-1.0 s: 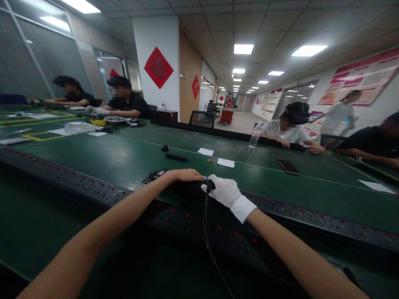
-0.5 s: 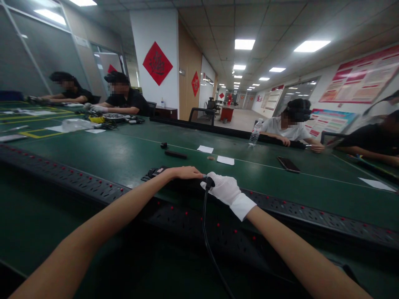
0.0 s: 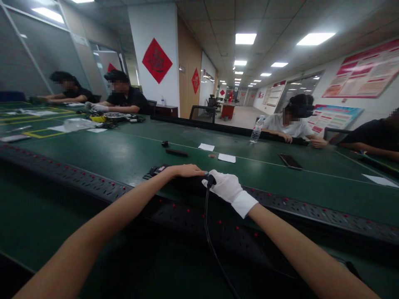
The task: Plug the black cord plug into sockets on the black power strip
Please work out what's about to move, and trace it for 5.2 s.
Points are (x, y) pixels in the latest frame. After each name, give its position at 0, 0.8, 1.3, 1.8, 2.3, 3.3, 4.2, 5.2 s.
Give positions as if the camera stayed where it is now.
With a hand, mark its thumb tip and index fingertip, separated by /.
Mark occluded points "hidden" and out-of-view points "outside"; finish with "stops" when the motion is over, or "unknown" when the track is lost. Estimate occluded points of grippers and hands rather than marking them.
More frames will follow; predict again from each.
black plug with cord: (210, 180) (210, 181) (212, 179) (204, 169) (196, 177) stops
left hand: (206, 172)/(203, 178) (205, 173)/(204, 176) (204, 175)/(204, 178) (198, 171)/(196, 173) (198, 172)/(196, 173) (195, 173)/(198, 175) (194, 168)/(189, 172) (179, 165)/(176, 165)
right hand: (206, 180)/(212, 177) (206, 179)/(212, 178) (208, 173)/(211, 174) (195, 169)/(203, 168) (191, 173)/(199, 173) (192, 178)/(198, 173) (191, 176)/(198, 172) (190, 177)/(201, 174)

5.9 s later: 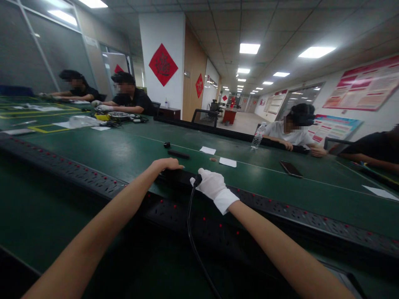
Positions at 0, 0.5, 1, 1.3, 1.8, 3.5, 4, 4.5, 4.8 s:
black plug with cord: (197, 180) (197, 179) (196, 178) (196, 179) (197, 178) (274, 182) (303, 265) (294, 271) (288, 267)
left hand: (182, 168)/(179, 168) (181, 169)/(179, 167) (181, 169)/(178, 168) (187, 168)/(181, 170) (193, 173)/(190, 176) (194, 174)/(192, 177) (223, 181)/(223, 177) (274, 288)/(270, 235) (279, 293)/(276, 241)
right hand: (194, 177)/(201, 175) (194, 178)/(200, 175) (193, 178)/(199, 175) (194, 179)/(200, 175) (193, 178)/(201, 175) (272, 176)/(261, 177) (287, 252)/(287, 253) (281, 254)/(283, 252) (278, 256)/(278, 250)

